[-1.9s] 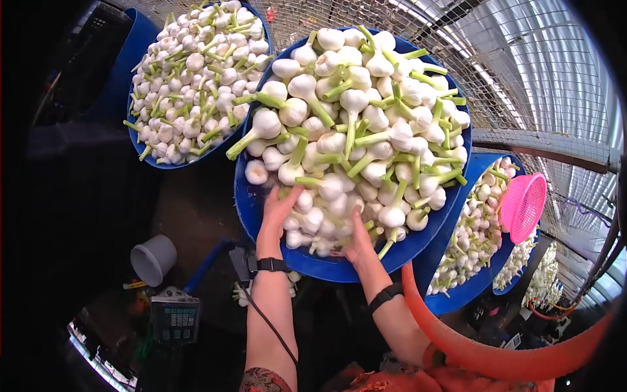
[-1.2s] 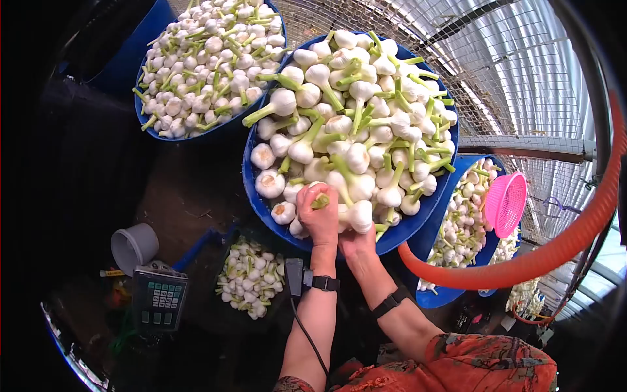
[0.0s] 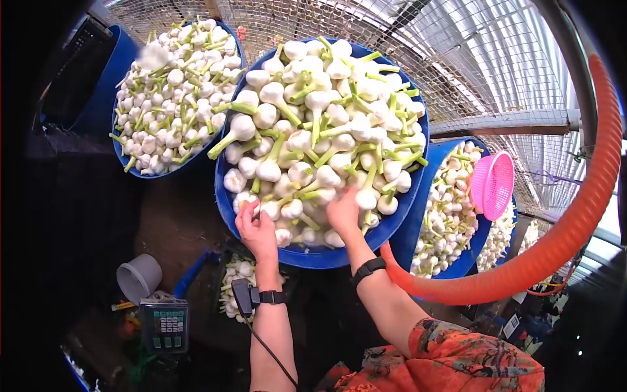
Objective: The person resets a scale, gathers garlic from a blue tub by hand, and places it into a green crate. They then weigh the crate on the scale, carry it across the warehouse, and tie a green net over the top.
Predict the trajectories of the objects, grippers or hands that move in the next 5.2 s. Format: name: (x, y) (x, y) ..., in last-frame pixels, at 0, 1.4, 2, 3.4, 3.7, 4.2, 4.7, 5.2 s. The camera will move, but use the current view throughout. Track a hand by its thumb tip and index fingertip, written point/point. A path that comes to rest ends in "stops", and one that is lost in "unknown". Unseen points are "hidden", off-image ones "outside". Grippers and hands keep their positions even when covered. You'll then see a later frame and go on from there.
handful of garlic bulbs: hidden hidden (247, 176) (244, 323) hidden hidden hidden hidden
handful of garlic bulbs: hidden hidden hidden hidden (301, 217) (299, 211) (302, 212) (312, 254)
left hand: (263, 213)/(255, 202) (264, 216)/(255, 203) (258, 175)/(243, 175) (233, 315)/(227, 312) (256, 211)/(238, 204) (282, 180)/(272, 197) (289, 190)/(285, 190) (296, 248)/(281, 228)
right hand: (337, 200)/(346, 188) (334, 257)/(334, 261) (349, 271)/(341, 264) (249, 316)/(249, 296) (339, 220)/(341, 221) (317, 205)/(303, 216) (316, 199)/(297, 200) (343, 250)/(320, 234)

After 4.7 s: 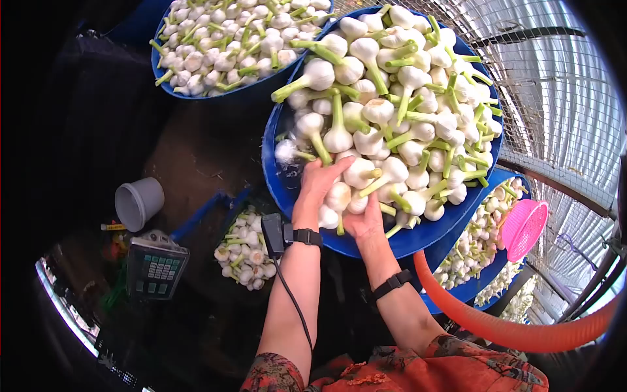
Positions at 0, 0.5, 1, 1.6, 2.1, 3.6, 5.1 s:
handful of garlic bulbs: (353, 188) (373, 248) (249, 277) (261, 257) hidden hidden hidden
handful of garlic bulbs: hidden hidden hidden (358, 174) (330, 175) (263, 261) (283, 256)
left hand: (350, 161)/(340, 157) (364, 240)/(348, 207) (230, 272)/(224, 263) (375, 162)/(376, 139) (330, 126)/(296, 114) (230, 295)/(219, 294) (233, 300)/(224, 295)
right hand: (373, 180)/(350, 173) (405, 253)/(381, 226) (257, 278)/(268, 261) (352, 192)/(381, 191) (374, 178)/(351, 184) (249, 296)/(248, 285) (258, 280)/(254, 272)

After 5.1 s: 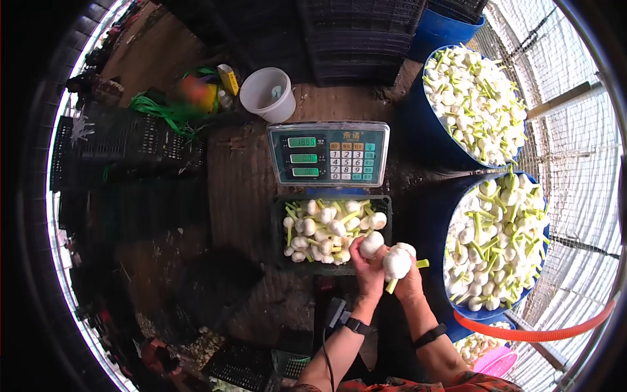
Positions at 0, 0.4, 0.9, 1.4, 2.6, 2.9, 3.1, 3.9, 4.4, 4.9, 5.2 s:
handful of garlic bulbs: (387, 256) (432, 252) (477, 275) (415, 269) (341, 258) stops
small bunch of garlic bulbs: hidden hidden hidden hidden (460, 246) (458, 246) (457, 252) (391, 253) (360, 230) (368, 235) (370, 243)
left hand: (386, 248)/(364, 238) (432, 246)/(412, 235) (469, 274)/(456, 246) (279, 301)/(266, 293) (305, 307)/(286, 293) (320, 306)/(298, 291) (319, 305)/(298, 291) (289, 310)/(269, 297) (280, 317)/(260, 304) (289, 313)/(268, 300) (287, 314)/(267, 301)
right hand: (410, 252)/(398, 245) (452, 253)/(440, 244) (500, 284)/(484, 275) (416, 261)/(409, 258) (445, 247)/(461, 247) (442, 243)/(442, 240) (448, 249)/(444, 248) (364, 274)/(372, 254) (351, 243)/(356, 241) (359, 248)/(358, 256) (362, 257)/(360, 266)

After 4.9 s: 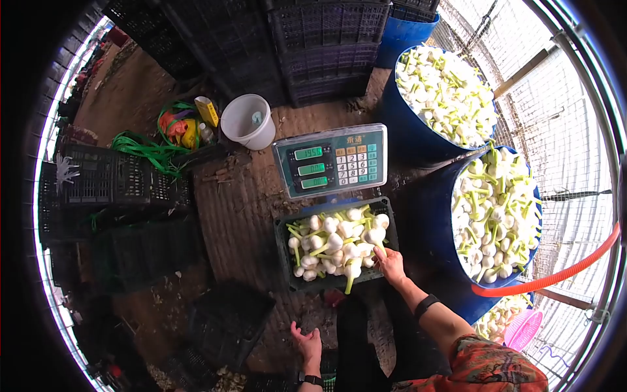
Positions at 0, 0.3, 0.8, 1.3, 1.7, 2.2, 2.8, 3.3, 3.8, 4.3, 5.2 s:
green plastic crate: (336, 245) (336, 245) (336, 245) (336, 245) (336, 245) (336, 245) (336, 245) (335, 242) (319, 277) (195, 373) (200, 354)
left hand: (317, 330)/(292, 322) (315, 332)/(290, 324) (315, 333)/(291, 325) (313, 334)/(289, 326) (314, 333)/(292, 324) (308, 333)/(286, 325) (279, 308)/(270, 298) (287, 257)/(285, 255) (265, 301)/(268, 299) outside outside
right hand: (373, 248)/(373, 257) (378, 256)/(378, 265) (379, 254)/(378, 264) (379, 262)/(385, 256) (395, 264)/(395, 264) (387, 267)/(387, 267) (404, 271)/(405, 270) (391, 237)/(394, 231) (395, 251)/(395, 245) (180, 324)/(183, 314) (160, 320)/(155, 304)

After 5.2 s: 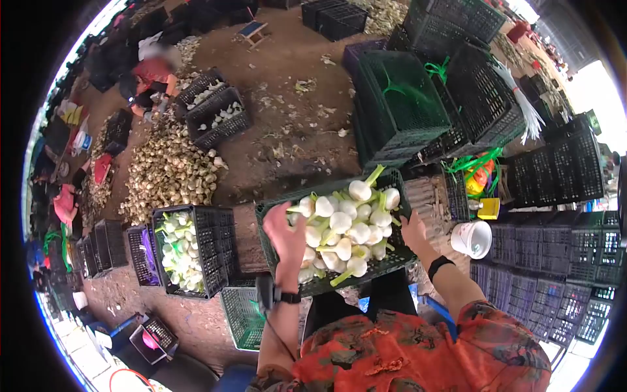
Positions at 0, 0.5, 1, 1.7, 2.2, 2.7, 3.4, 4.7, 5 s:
white garlic bulb with stem: hidden hidden hidden (357, 269) (319, 273) (293, 244) hidden hidden hidden
white garlic bulb with stem: hidden hidden hidden hidden hidden hidden hidden (351, 230) (270, 252)
left hand: (300, 218)/(287, 209) (314, 194)/(309, 196) (307, 234)/(308, 227) (357, 274)/(345, 267) (333, 276)/(315, 265) (309, 249)/(288, 233) (338, 231)/(323, 215) (355, 232)/(344, 215) (283, 249)/(266, 242)
right hand: (402, 217)/(413, 209) (403, 217)/(408, 211) (404, 216)/(410, 201) (386, 254)/(389, 234) (384, 238)/(383, 227) (383, 250)/(382, 232) (384, 234)/(378, 218) (400, 238)/(401, 240) (389, 255)/(391, 245)

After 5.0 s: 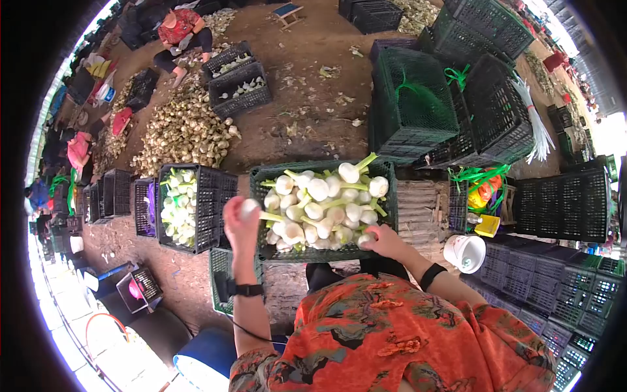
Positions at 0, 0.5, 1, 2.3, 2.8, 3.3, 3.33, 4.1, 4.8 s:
white garlic bulb with stem: (249, 209) (268, 240) stops
white garlic bulb: hidden hidden hidden (354, 210) (354, 209) (369, 208) (369, 207) (407, 214) (363, 174)
left hand: (262, 211)/(249, 201) (285, 242)/(272, 228) (308, 255)/(305, 239) (283, 207)/(274, 195) (327, 203)/(321, 182) (311, 192)/(296, 173) (317, 193)/(303, 173) (362, 188)/(354, 172) (328, 231)/(324, 210)
right hand: (366, 241)/(371, 232) (365, 251)/(368, 235) (370, 236)/(374, 234) (374, 193)/(374, 177) (356, 216)/(353, 202) (368, 211)/(371, 200) (367, 209)/(370, 199) (409, 216)/(408, 210) (351, 207)/(352, 194)

